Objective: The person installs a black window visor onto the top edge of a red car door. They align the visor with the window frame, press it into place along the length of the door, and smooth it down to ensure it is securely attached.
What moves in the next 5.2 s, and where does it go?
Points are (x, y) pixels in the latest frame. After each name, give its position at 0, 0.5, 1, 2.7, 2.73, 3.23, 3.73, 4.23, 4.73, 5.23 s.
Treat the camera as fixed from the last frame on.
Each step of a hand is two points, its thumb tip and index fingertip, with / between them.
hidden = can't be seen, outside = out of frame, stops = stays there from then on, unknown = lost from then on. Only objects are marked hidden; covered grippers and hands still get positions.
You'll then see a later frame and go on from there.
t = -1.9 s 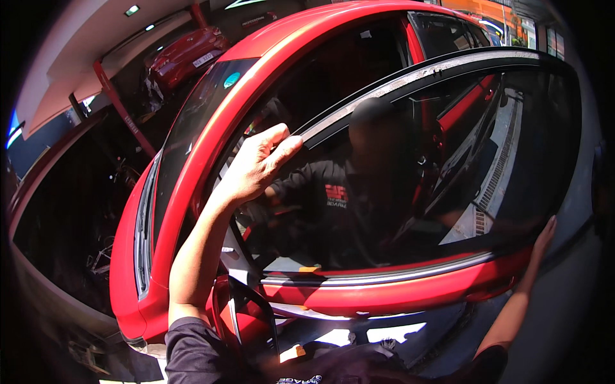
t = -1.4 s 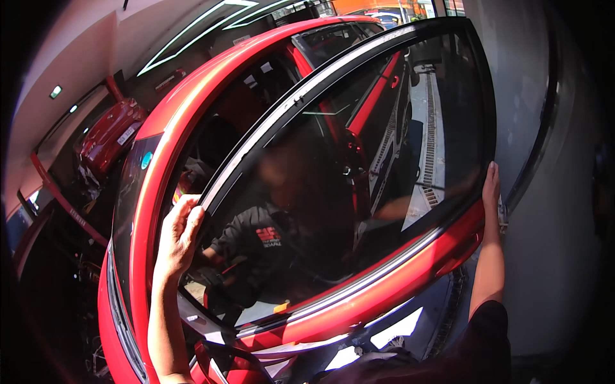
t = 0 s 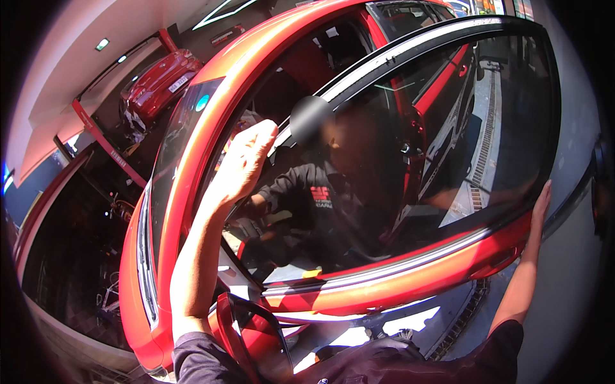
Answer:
red car door with tinted window: (399, 197) (422, 188) (419, 188) (392, 222) stops
left hand: (273, 132)/(269, 140) (210, 155)/(211, 138) (212, 155)/(213, 136) (485, 308)/(483, 312) (485, 307)/(482, 312) (470, 303)/(475, 310) (466, 308)/(473, 309) (442, 288)/(469, 293) (445, 293)/(472, 299) (449, 305)/(457, 314)
right hand: (549, 182)/(551, 177) (564, 198)/(542, 175) (562, 226)/(552, 225) (486, 298)/(448, 318) (485, 298)/(448, 320) (469, 303)/(467, 344) (468, 302)/(467, 343) (466, 310)/(466, 306) (453, 307)/(457, 301) (489, 288)/(489, 276)

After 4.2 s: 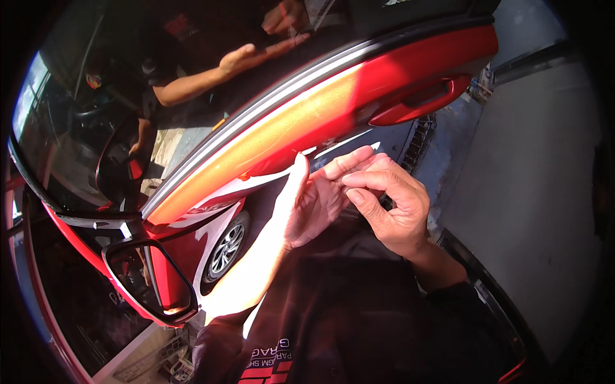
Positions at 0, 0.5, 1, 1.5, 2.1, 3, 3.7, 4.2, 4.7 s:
red car door with tinted window: (226, 67) (226, 67) (226, 67) (226, 67) (239, 28) (234, 36) (234, 34) (239, 32) (246, 28)
left hand: (294, 150)/(368, 150) (307, 157)/(376, 158) (315, 180)/(349, 186) (122, 261)/(101, 241) (24, 141)/(30, 119) unknown
right hand: (348, 191)/(350, 182) (327, 181)/(332, 171) (401, 147)/(398, 124) (513, 83)/(507, 47) unknown

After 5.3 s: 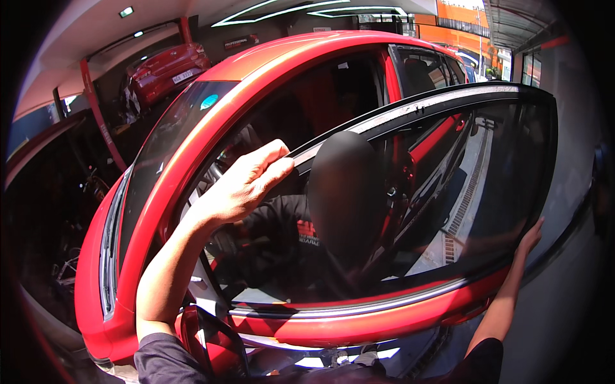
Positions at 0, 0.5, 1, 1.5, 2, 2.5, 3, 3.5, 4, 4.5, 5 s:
red car door with tinted window: (384, 235) (383, 242) (383, 240) (387, 240) (386, 237) (389, 227) (430, 234) (428, 236) (386, 232) stops
left hand: (296, 162)/(284, 173) (292, 168)/(299, 167) (290, 177)/(291, 146) (285, 172)/(287, 162) (354, 242)/(368, 233) (329, 219)/(362, 186) (274, 159)/(270, 161) (275, 170)/(274, 166) (286, 163)/(295, 158) (277, 155)/(289, 150) (303, 163)/(292, 162)

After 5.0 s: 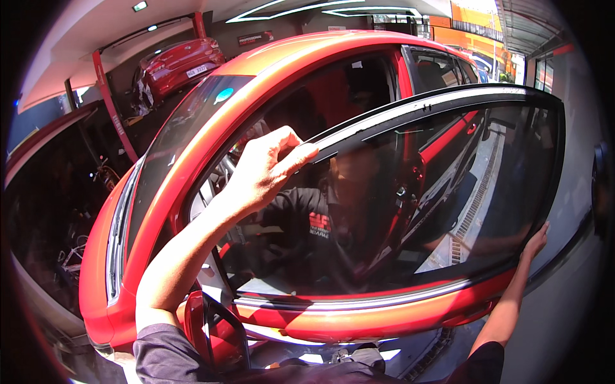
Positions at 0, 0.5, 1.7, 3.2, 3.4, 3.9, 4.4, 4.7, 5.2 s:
red car door with tinted window: (389, 230) (387, 230) (388, 234) (384, 236) (392, 239) (401, 239) (382, 226) (372, 228) (368, 232)
left hand: (311, 156)/(300, 154) (287, 188)/(304, 152) (303, 203)/(315, 143) (370, 322)/(372, 311) (299, 184)/(328, 159) (278, 161)/(277, 149) (342, 261)/(339, 249) (397, 373)/(392, 367) (291, 299)/(318, 279)

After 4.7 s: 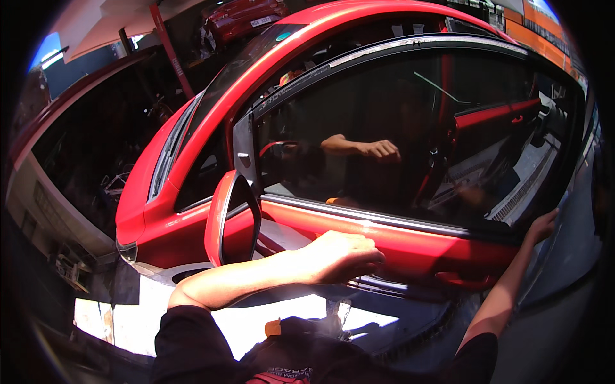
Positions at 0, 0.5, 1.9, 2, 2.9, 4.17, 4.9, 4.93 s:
red car door with tinted window: (399, 173) (395, 178) (405, 172) (404, 170) (405, 168) (416, 191) (406, 163) (405, 162)
left hand: (371, 273)/(368, 263) (301, 169)/(322, 147) (321, 106)/(335, 72) (320, 106)/(335, 70) (328, 103)/(338, 67) (335, 69)/(341, 44) (344, 68)/(355, 58) (344, 67)/(353, 58)
right hand: (556, 208)/(548, 216) (558, 212)/(549, 218) (563, 227)/(558, 230) stops

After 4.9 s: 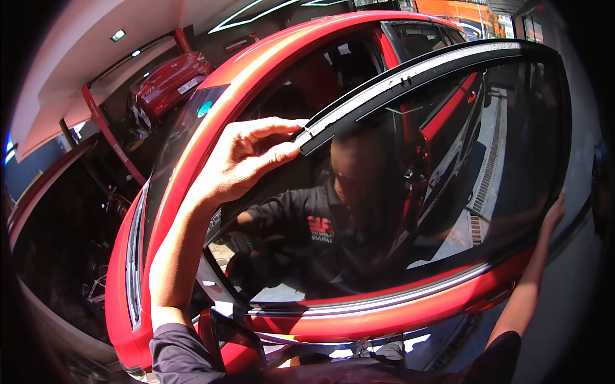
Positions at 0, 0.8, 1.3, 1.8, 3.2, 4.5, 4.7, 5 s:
red car door with tinted window: (399, 221) (401, 219) (404, 222) (401, 215) (428, 215) (403, 229) stops
left hand: (300, 149)/(307, 126) (299, 135)/(294, 128) (289, 154)/(294, 142) (562, 232)/(544, 222) (314, 206)/(308, 181) (298, 140)/(290, 148) (294, 135)/(286, 147) (298, 145)/(297, 137)
right hand: (565, 192)/(561, 194) (564, 191)/(559, 195) (565, 193)/(560, 198) (560, 188)/(553, 193) (570, 138)/(570, 130) (542, 25)/(538, 42) stops

